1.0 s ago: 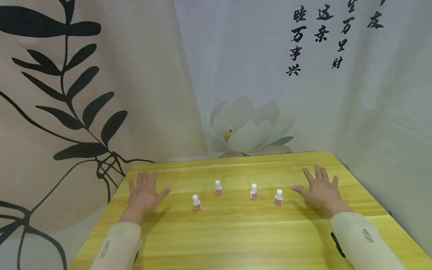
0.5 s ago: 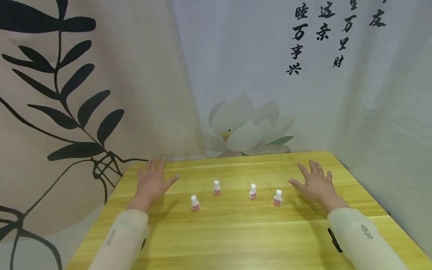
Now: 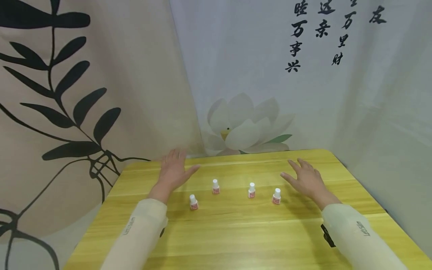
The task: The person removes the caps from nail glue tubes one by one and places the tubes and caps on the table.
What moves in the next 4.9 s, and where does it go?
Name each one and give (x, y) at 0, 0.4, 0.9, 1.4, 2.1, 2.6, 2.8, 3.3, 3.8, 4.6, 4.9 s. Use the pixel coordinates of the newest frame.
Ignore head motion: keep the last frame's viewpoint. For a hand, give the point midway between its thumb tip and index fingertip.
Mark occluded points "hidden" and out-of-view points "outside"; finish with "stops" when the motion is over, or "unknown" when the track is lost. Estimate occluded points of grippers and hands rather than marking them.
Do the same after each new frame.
left hand: (189, 156) (209, 154) (229, 158) (239, 163) (260, 178) (268, 186) (270, 188) (272, 190) stops
right hand: (282, 167) (276, 168) (276, 171) (276, 178) (273, 192) (272, 196) stops

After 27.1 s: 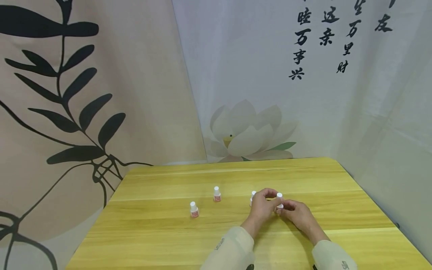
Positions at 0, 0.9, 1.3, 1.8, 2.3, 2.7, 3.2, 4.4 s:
small white glue cap: (279, 196) (279, 195) (279, 194) (280, 191) (278, 190) (279, 189) (277, 188) (273, 184)
left hand: (277, 197) (277, 196) (277, 195) (278, 193) (276, 190) (276, 190) (276, 189) (272, 184)

